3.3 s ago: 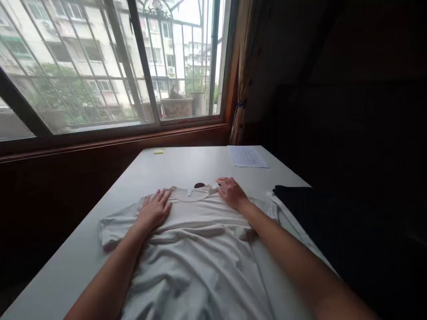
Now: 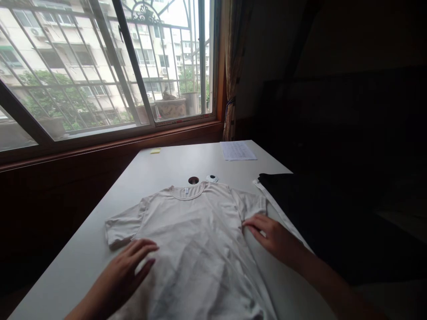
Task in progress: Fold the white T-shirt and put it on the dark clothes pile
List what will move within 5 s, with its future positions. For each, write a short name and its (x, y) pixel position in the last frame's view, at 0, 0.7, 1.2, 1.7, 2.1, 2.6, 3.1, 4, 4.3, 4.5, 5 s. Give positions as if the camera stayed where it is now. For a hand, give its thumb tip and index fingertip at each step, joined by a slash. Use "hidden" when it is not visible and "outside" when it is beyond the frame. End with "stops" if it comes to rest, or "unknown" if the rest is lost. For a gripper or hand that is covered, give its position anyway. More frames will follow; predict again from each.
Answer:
white T-shirt: (192, 244) (190, 244) (190, 243) (191, 243) (191, 242) (192, 241) (195, 234) (192, 235) (190, 236) (189, 237) (190, 244)
left hand: (152, 260)/(159, 251) (114, 212)/(113, 207) (141, 208)/(146, 200) (170, 198)/(168, 188) (169, 198)/(168, 188) (181, 205)/(189, 199) (255, 267)/(244, 264) (219, 256)/(223, 260) (218, 255)/(222, 258) (219, 254)/(223, 258) (220, 250)/(228, 234)
right hand: (250, 228)/(243, 229) (254, 201)/(244, 194) (247, 198)/(238, 191) (210, 197)/(211, 186) (216, 195)/(212, 185) (217, 193)/(213, 183) unknown

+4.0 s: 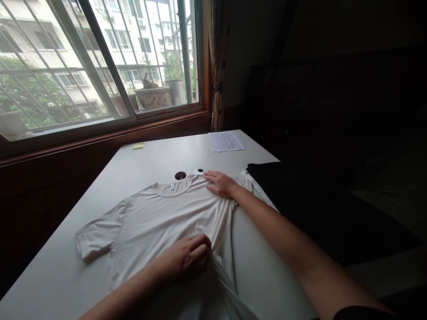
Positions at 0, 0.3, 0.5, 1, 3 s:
white T-shirt: (176, 238) (175, 240) (173, 241) (174, 248) (179, 250)
left hand: (206, 257)/(210, 261) (205, 256)/(209, 259) (206, 255)/(210, 258) (208, 250)/(215, 232) (104, 228)/(102, 224)
right hand: (207, 186)/(202, 177) (217, 196)/(218, 201) (228, 268)/(233, 265) outside (232, 199)/(229, 188)

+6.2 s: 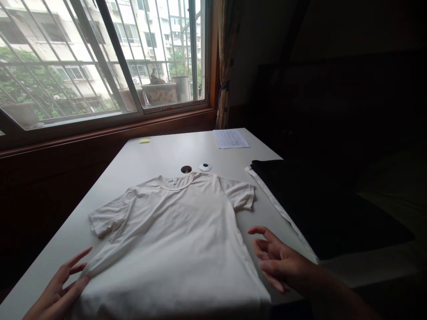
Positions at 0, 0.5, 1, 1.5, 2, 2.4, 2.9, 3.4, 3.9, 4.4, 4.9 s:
white T-shirt: (181, 236) (181, 238) (183, 234) (185, 228) (184, 226) (184, 225) (188, 226) (188, 225) (185, 227) stops
left hand: (89, 265)/(90, 250) (109, 284)/(115, 264) (138, 211)/(140, 200) (136, 209)/(140, 196) (127, 202)/(137, 193) (154, 206)/(162, 195) (200, 257)/(209, 231) (179, 215)/(182, 198) (139, 198)/(138, 187) (141, 192)/(141, 183) (164, 194)/(167, 184)
right hand: (260, 263)/(247, 234) (240, 229)/(234, 218) (231, 197)/(229, 188) (231, 187)/(233, 179) (199, 188)/(198, 175) (203, 181)/(201, 172) (211, 186)/(210, 175) unknown

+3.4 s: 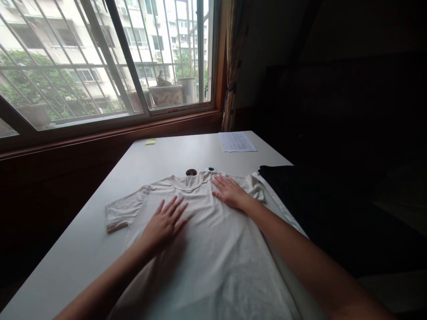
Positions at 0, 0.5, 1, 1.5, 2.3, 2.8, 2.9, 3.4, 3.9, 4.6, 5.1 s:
left hand: (184, 221)/(187, 204) (143, 201)/(143, 191) (145, 196)/(145, 187) (169, 199)/(172, 188) (203, 199)/(210, 190) (226, 188)/(229, 181) (227, 188)/(229, 181) (223, 183)/(224, 171) (216, 179)/(225, 179) (213, 182)/(216, 171) (214, 181)/(218, 176)

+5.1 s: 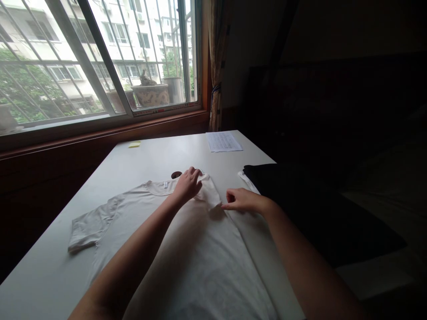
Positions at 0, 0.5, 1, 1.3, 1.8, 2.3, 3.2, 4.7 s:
left hand: (198, 183)/(202, 178) (196, 198)/(197, 200) (186, 199)/(191, 200) (195, 189)/(199, 182) (196, 187)/(204, 175) (211, 186)/(213, 176) (206, 183)/(206, 173) (211, 185)/(214, 174)
right hand: (222, 209)/(228, 205) (228, 208)/(229, 206) (226, 207)/(223, 200) (224, 206)/(222, 206) (216, 215)/(217, 215) (220, 212)/(220, 212) (231, 210)/(229, 207) (215, 211)/(222, 205)

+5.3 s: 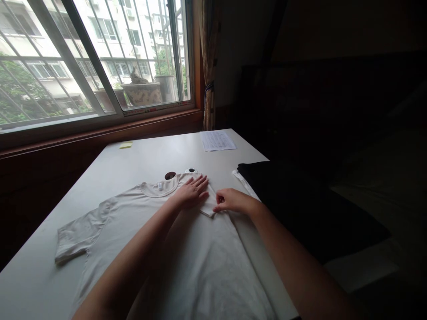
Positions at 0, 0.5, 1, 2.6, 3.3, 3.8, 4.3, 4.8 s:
left hand: (208, 194)/(210, 181) (195, 191)/(198, 178) (80, 220)/(72, 213) (89, 248)/(88, 224) (86, 252)/(87, 248) (87, 249)/(91, 247) (84, 255)/(87, 259) (92, 253)/(99, 238)
right hand: (214, 212)/(219, 205) (212, 203)/(220, 205) (209, 201)/(214, 203) unknown

